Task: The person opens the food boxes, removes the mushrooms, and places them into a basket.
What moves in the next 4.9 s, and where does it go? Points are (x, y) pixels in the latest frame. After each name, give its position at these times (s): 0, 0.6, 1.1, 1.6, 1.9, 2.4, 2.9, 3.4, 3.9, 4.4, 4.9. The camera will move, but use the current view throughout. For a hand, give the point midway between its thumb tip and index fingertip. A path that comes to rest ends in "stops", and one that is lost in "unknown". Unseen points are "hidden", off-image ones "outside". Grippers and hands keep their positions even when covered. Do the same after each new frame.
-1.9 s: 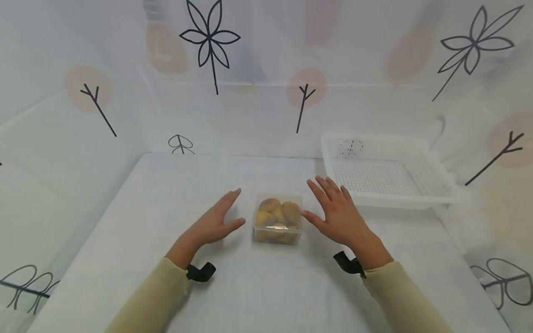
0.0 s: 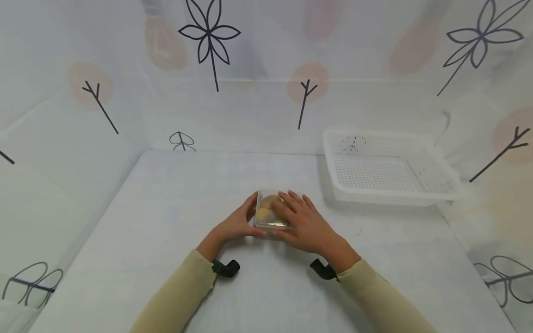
right hand: (281, 217) (278, 218) (277, 218) (278, 219) (279, 220) (279, 218) (282, 213) (290, 194) (304, 171) (306, 176) (306, 182)

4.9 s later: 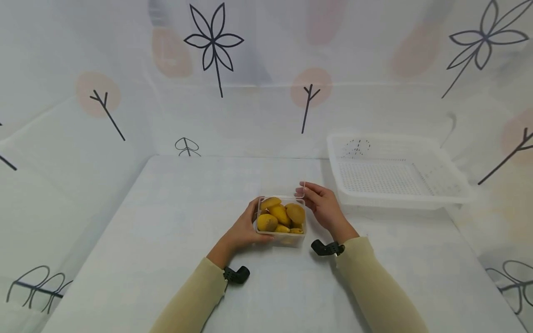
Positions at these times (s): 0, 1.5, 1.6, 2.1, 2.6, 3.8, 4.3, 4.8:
yellow mushroom: (296, 215) (296, 215) (296, 215) (296, 215) (292, 213) (294, 208) (303, 194) (317, 186)
right hand: (310, 186) (306, 198) (304, 200) (296, 211) (296, 216) (300, 206) (312, 189) (326, 181)

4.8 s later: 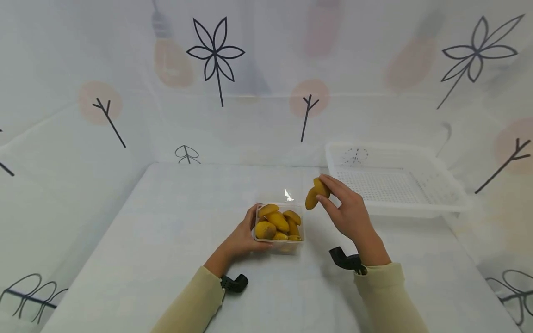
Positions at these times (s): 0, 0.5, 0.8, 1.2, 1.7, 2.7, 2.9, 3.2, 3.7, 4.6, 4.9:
yellow mushroom: (316, 193) (329, 186) (337, 183) (344, 178) (354, 173) (360, 184) (361, 186) (360, 187) (357, 191) (345, 190) (345, 190)
right hand: (326, 188) (339, 181) (349, 175) (356, 170) (365, 165) (368, 173) (367, 176) (366, 179) (365, 183) (350, 182) (343, 184)

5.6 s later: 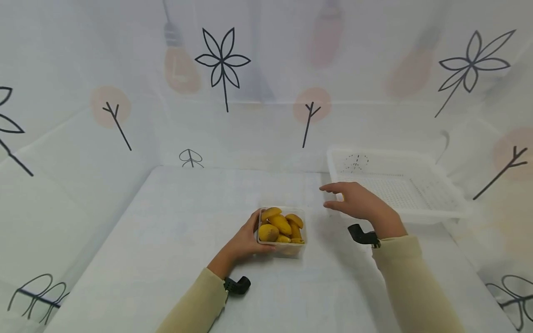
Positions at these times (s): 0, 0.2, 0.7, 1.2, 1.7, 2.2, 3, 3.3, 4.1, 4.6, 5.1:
right hand: (331, 199) (328, 200) (319, 204) (310, 205) (298, 207) (287, 209) (277, 214) (273, 216) (271, 217) (274, 216) (280, 209)

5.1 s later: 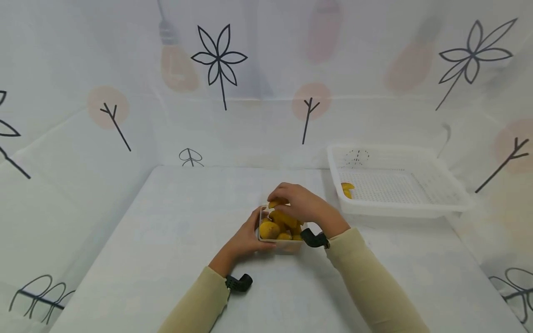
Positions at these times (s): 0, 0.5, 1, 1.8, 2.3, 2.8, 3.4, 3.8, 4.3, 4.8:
yellow mushroom: (281, 212) (291, 206) (304, 197) (330, 186) (345, 179) (356, 177) (357, 180) (359, 184) (357, 188) hidden
right hand: (279, 207) (288, 199) (302, 189) (331, 173) (351, 167) (362, 164) (364, 168) (365, 173) (367, 178) (365, 179)

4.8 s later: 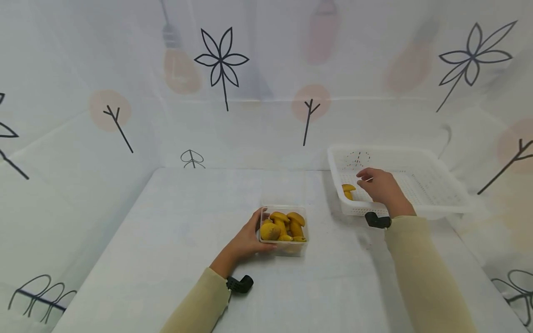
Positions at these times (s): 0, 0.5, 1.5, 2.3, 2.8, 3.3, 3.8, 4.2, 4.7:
right hand: (367, 180) (360, 181) (335, 184) (309, 199) (297, 210) (287, 217) (277, 225) (272, 232) (270, 232)

